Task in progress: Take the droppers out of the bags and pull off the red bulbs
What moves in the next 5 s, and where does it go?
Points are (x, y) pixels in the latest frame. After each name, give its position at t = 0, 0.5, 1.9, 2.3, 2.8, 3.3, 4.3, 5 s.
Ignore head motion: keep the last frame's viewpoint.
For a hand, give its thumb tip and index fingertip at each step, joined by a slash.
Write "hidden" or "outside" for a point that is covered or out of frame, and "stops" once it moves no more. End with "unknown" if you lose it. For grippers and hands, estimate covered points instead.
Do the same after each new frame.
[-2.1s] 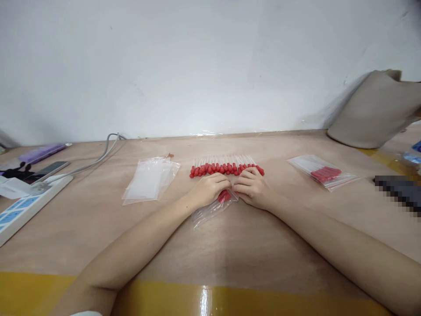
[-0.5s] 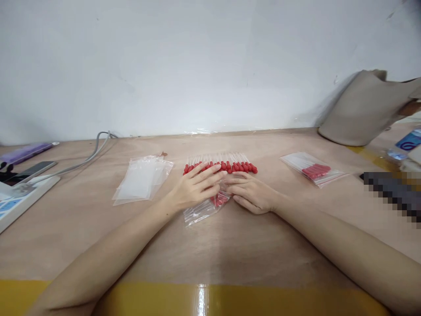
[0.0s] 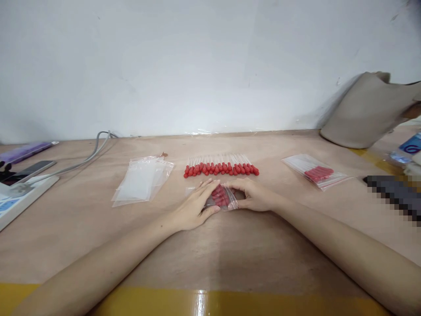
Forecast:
bunch of red-bulb droppers: (218, 190) (219, 187) (234, 164) hidden hidden hidden hidden hidden
bunch of red-bulb droppers: (217, 202) (215, 199) (219, 201) (220, 200) (220, 201) (222, 202) (241, 186) (228, 148)
right hand: (229, 208)/(217, 190) (223, 201)/(218, 185) (237, 166)/(229, 161) (241, 177)/(239, 174) (229, 208)/(226, 192) (228, 210)/(229, 202) (248, 176)/(248, 174) (232, 150)/(225, 151)

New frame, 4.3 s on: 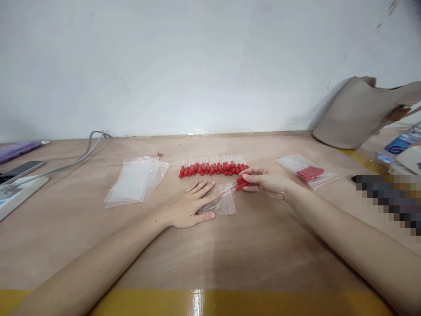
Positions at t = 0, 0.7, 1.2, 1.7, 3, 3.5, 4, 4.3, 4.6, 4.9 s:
clear zip bag: hidden hidden hidden hidden (211, 201) (208, 205) (166, 190) (135, 179) stops
clear zip bag: (305, 169) (305, 169) (305, 169) (305, 169) (305, 169) (300, 162) (270, 145) (208, 195) (212, 201) (212, 199)
bunch of red-bulb droppers: (235, 186) (223, 149) (218, 163) hidden hidden hidden hidden hidden hidden hidden
right hand: (242, 176)/(242, 175) (226, 151)/(220, 152) (220, 168)/(216, 168) (232, 167)/(231, 163) (248, 176)/(248, 179) (293, 169)/(291, 171) (271, 154)/(263, 149) (212, 209)/(206, 209) (228, 190)/(230, 192) (238, 188)/(243, 197)

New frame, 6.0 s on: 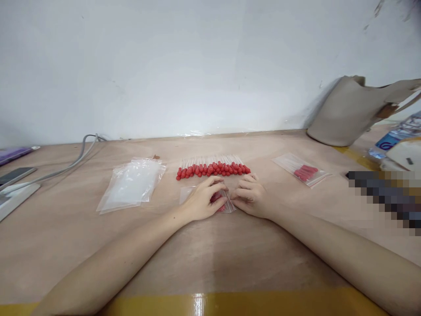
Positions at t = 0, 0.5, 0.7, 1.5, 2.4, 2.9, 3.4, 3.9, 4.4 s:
bunch of red-bulb droppers: hidden hidden hidden (213, 191) (217, 189) (224, 186) (230, 138) (204, 165) hidden
left hand: (225, 199)/(230, 192) (224, 196)/(224, 198) (225, 197)/(222, 200) (216, 203)/(218, 182) (215, 204)/(215, 182) stops
right hand: (232, 197)/(233, 200) (230, 195)/(228, 199) (230, 197)/(229, 201) (226, 192)/(224, 194) (223, 191)/(219, 193) (227, 188)/(225, 183) (230, 141)/(231, 136) (198, 171)/(201, 165) (231, 188)/(231, 188)

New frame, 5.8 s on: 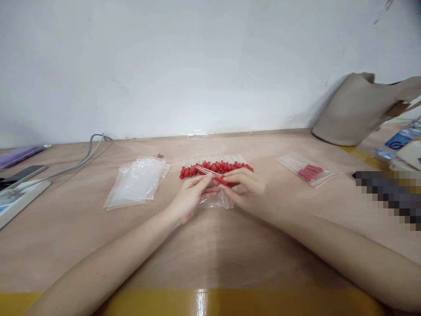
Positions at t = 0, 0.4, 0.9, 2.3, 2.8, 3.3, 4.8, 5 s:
clear zip bag: (213, 198) (207, 193) (208, 192) (212, 197) (209, 202) hidden (135, 193) (135, 193)
clear zip bag: (305, 170) (305, 170) (305, 170) (305, 170) (280, 163) (247, 153) (211, 196) (211, 196)
bunch of red-bulb droppers: (214, 176) (186, 157) (196, 160) hidden hidden hidden hidden hidden
bunch of red-bulb droppers: (305, 172) (305, 172) (305, 172) (305, 172) (278, 162) (251, 152) (218, 203) (218, 203)
left hand: (213, 176)/(219, 180) (196, 157)/(192, 157) (201, 161)/(199, 157) (209, 210)/(216, 193) (205, 192)/(198, 192) unknown
right hand: (225, 185)/(223, 181) (223, 210)/(219, 200) (225, 213)/(220, 204) (240, 201)/(238, 203) unknown

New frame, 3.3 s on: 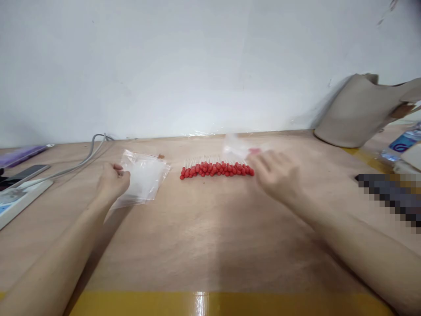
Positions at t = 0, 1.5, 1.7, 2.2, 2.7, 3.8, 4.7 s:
clear zip bag: (249, 154) (212, 198) (211, 197) (210, 202) (211, 199) (223, 199) (227, 197)
bunch of red-bulb droppers: hidden hidden hidden hidden hidden (224, 193) (241, 185)
bunch of red-bulb droppers: (252, 154) (218, 204) (218, 204) (218, 208) (216, 203) (225, 205) (232, 204)
right hand: (259, 163)/(253, 161) (237, 198)/(237, 200) (236, 198)/(236, 201) (237, 198)/(236, 204) (237, 196)/(235, 200) (237, 213)/(231, 194) (242, 189)/(242, 187)

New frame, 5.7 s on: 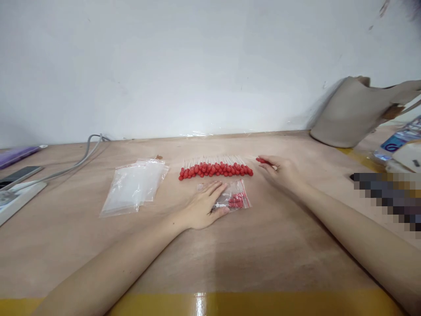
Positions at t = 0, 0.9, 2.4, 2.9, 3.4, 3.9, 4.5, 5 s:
bunch of red-bulb droppers: (259, 159) (250, 165) hidden hidden hidden hidden hidden hidden
bunch of red-bulb droppers: hidden (229, 202) (240, 188) (239, 188) (237, 190) (250, 174) (252, 162) (248, 164)
right hand: (262, 163)/(257, 157) (250, 181)/(250, 182) (242, 188)/(243, 184) (239, 193)/(242, 185) (237, 199)/(237, 190) (256, 170)/(256, 170) (256, 164)/(247, 159) (248, 172)/(242, 159)

